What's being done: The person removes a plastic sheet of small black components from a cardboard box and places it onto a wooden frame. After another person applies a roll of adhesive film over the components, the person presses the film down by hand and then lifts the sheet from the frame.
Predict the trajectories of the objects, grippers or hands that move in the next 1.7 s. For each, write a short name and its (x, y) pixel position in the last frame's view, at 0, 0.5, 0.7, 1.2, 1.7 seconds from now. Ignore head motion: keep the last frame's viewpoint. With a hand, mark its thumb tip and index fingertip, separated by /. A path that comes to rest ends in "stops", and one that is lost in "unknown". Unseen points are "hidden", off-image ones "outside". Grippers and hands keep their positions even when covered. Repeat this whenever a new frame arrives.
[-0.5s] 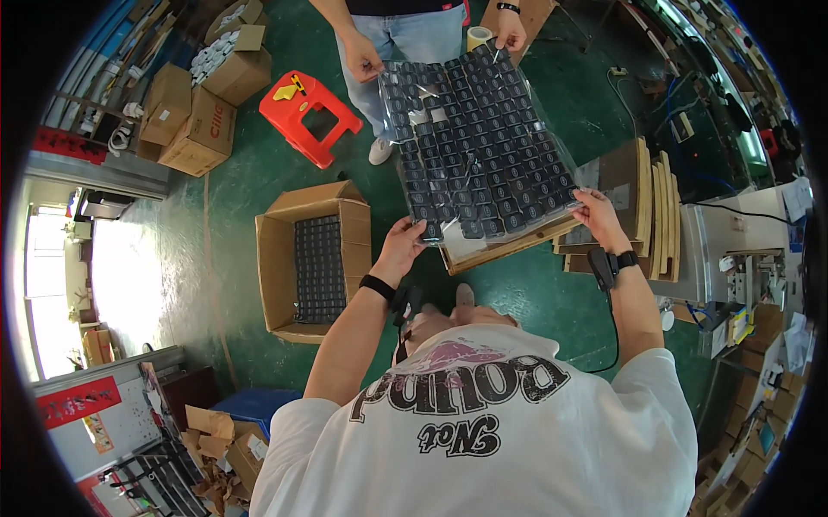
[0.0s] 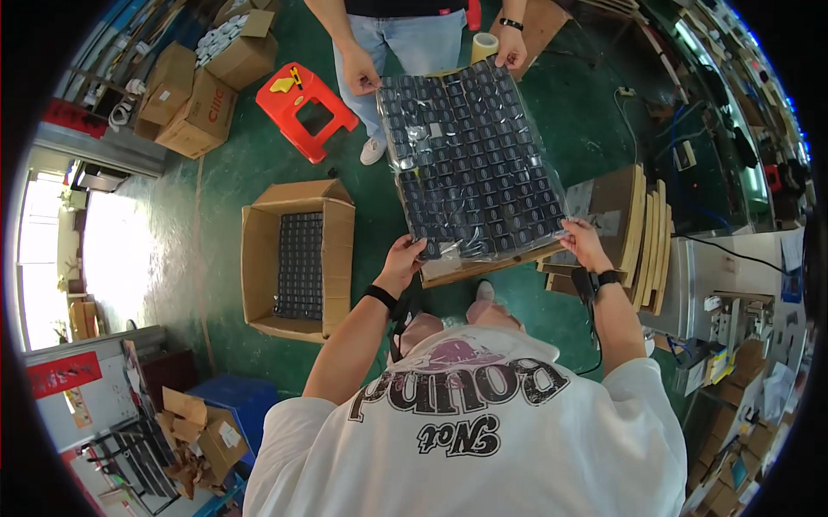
left hand: (423, 239)/(419, 235) (426, 255)/(423, 253) (424, 256)/(419, 254) (427, 256)/(418, 254) (427, 263)/(412, 255)

